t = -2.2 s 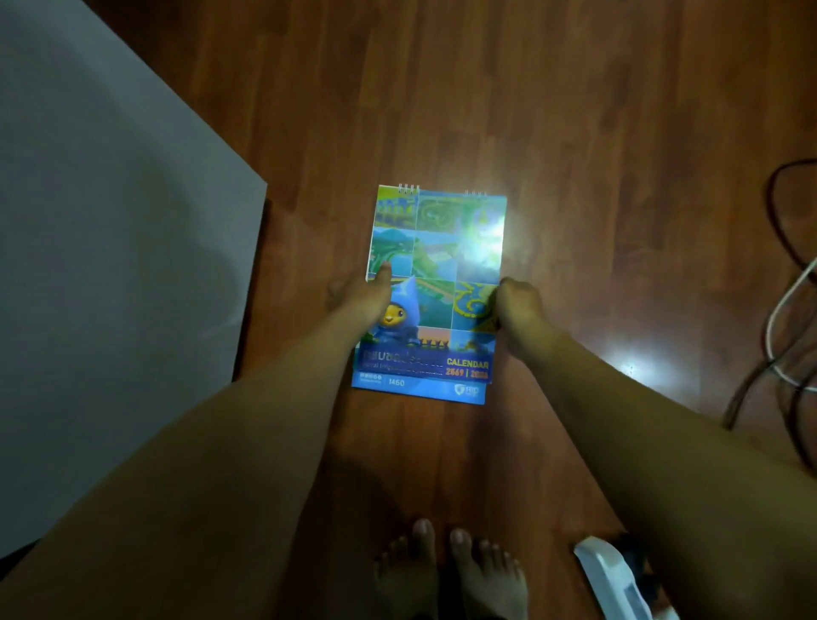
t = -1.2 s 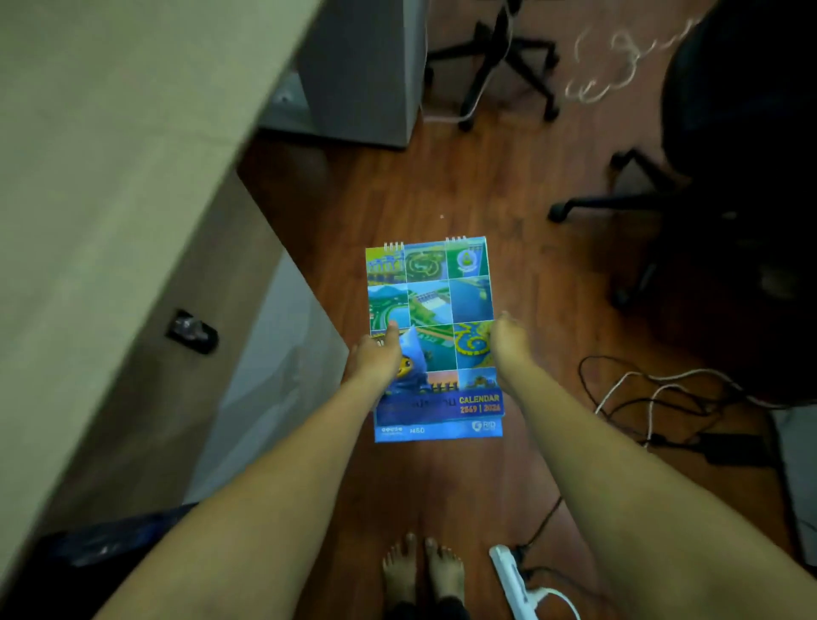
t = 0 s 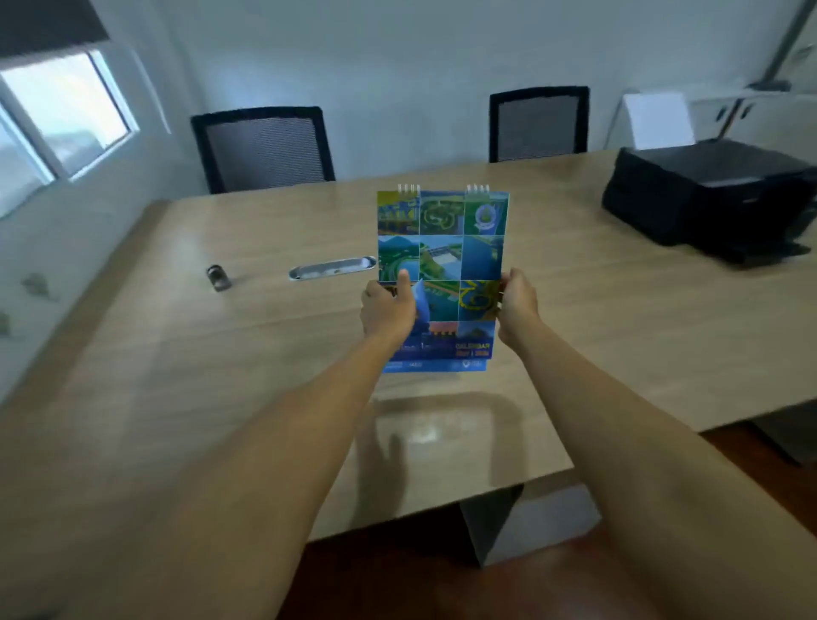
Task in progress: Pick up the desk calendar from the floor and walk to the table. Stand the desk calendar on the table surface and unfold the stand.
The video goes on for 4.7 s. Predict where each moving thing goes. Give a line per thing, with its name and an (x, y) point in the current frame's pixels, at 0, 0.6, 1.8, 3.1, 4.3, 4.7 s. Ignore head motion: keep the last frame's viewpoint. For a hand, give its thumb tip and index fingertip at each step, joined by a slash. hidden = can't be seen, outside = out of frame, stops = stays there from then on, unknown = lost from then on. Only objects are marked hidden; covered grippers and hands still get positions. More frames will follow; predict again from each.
blue spiral-bound desk calendar: (439, 281) (290, 302) (314, 314) (333, 313) (340, 306) (346, 301)
left hand: (402, 265)/(386, 289) (260, 328)/(255, 338) (289, 338)/(289, 304) (305, 332)/(302, 298) (381, 325)/(338, 334) (312, 315)/(294, 318)
right hand: (509, 276)/(492, 278) (350, 276)/(334, 283) (296, 381)/(329, 311) (353, 365)/(348, 297) (372, 221)/(346, 253) (413, 240)/(386, 258)

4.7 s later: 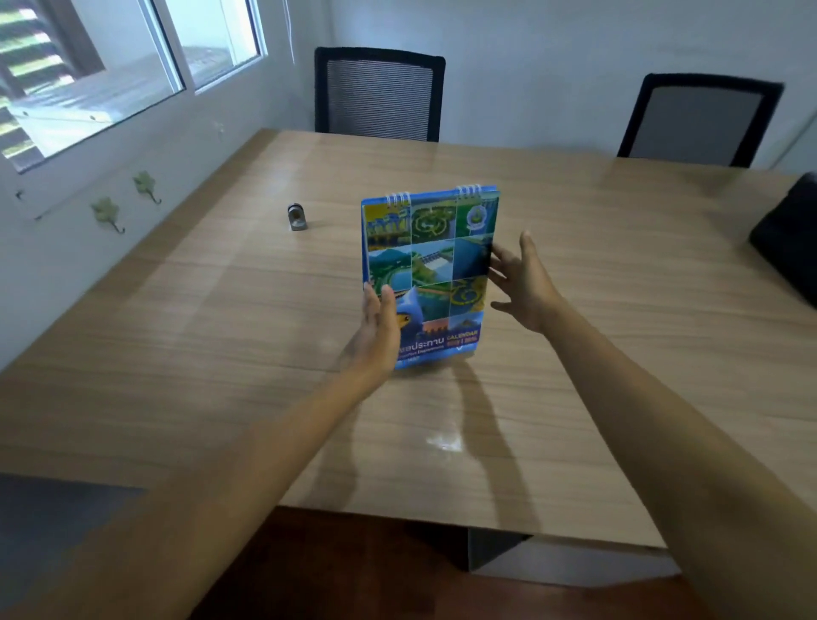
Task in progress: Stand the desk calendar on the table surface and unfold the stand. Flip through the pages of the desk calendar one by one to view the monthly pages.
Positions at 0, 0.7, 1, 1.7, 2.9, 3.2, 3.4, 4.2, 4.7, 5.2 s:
blue spiral-bound desk calendar: (428, 279) (417, 280) (414, 280) (415, 294) (420, 296) (420, 296) (420, 297) (413, 270) (414, 274) (417, 279)
left hand: (387, 285)/(369, 280) (349, 236)/(380, 248) (347, 238)/(377, 252) (351, 268)/(349, 268) (355, 264)/(354, 263) (352, 266)/(359, 262) (355, 251)/(356, 267) (335, 88)/(363, 126) (400, 203)/(387, 169) (341, 192)/(386, 220)
right hand: (524, 231)/(486, 243) (485, 279)/(474, 280) (477, 286)/(465, 284) (479, 283)/(494, 287) (474, 280)/(495, 277) (473, 278)/(491, 283) (489, 260)/(485, 273) (508, 148)/(504, 154) (447, 212)/(477, 178) (518, 213)/(471, 225)

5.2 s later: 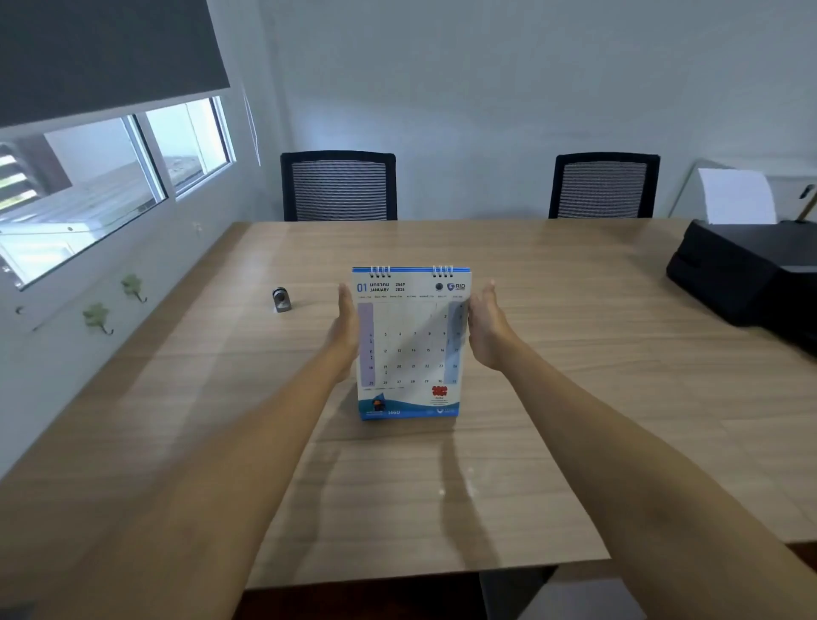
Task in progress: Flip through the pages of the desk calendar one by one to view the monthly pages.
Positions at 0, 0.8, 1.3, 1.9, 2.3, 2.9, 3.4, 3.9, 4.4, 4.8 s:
left hand: (343, 279)/(378, 296) (308, 229)/(355, 269) (380, 253)/(367, 259) (344, 270)/(372, 289) (353, 267)/(380, 297) (379, 246)/(383, 277) (387, 278)/(376, 256) (347, 276)/(386, 287) (329, 254)/(359, 296) (360, 227)/(377, 254)
right hand: (487, 280)/(448, 292) (534, 244)/(490, 259) (447, 270)/(453, 255) (478, 274)/(464, 292) (485, 272)/(463, 294) (459, 240)/(458, 232) (435, 281)/(448, 250) (482, 283)/(451, 298) (516, 257)/(482, 289) (491, 229)/(462, 234)

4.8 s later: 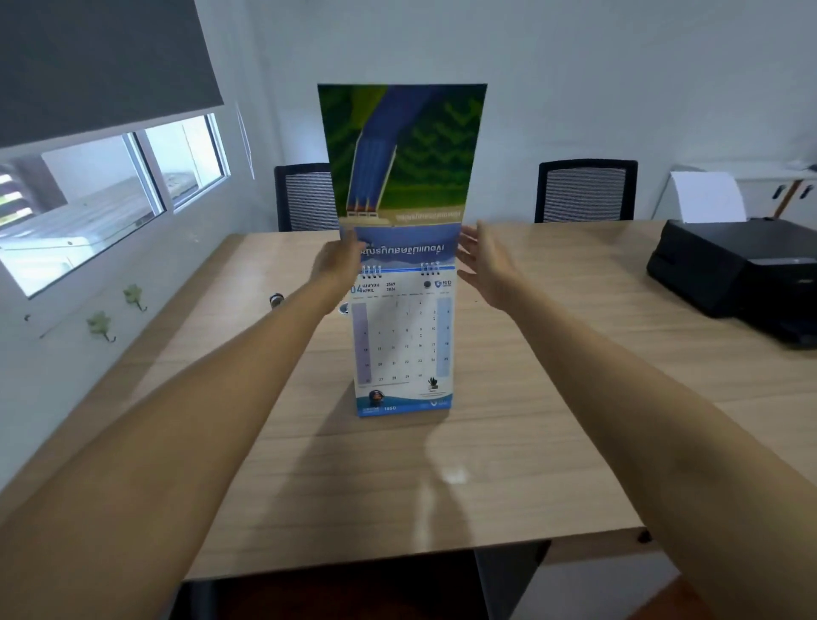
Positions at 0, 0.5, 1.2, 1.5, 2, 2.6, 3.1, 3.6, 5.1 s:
left hand: (353, 227)/(369, 252) (383, 285)/(368, 255) (333, 267)/(371, 286) (336, 261)/(369, 290) (342, 212)/(367, 239) (402, 283)/(377, 255) (336, 263)/(360, 285) (336, 272)/(377, 289) (390, 289)/(374, 253)
right hand: (472, 226)/(446, 232) (420, 278)/(435, 253) (467, 270)/(430, 292) (465, 261)/(446, 291) (478, 230)/(457, 236) (420, 278)/(429, 253) (459, 271)/(449, 293) (464, 272)/(441, 296) (411, 283)/(423, 250)

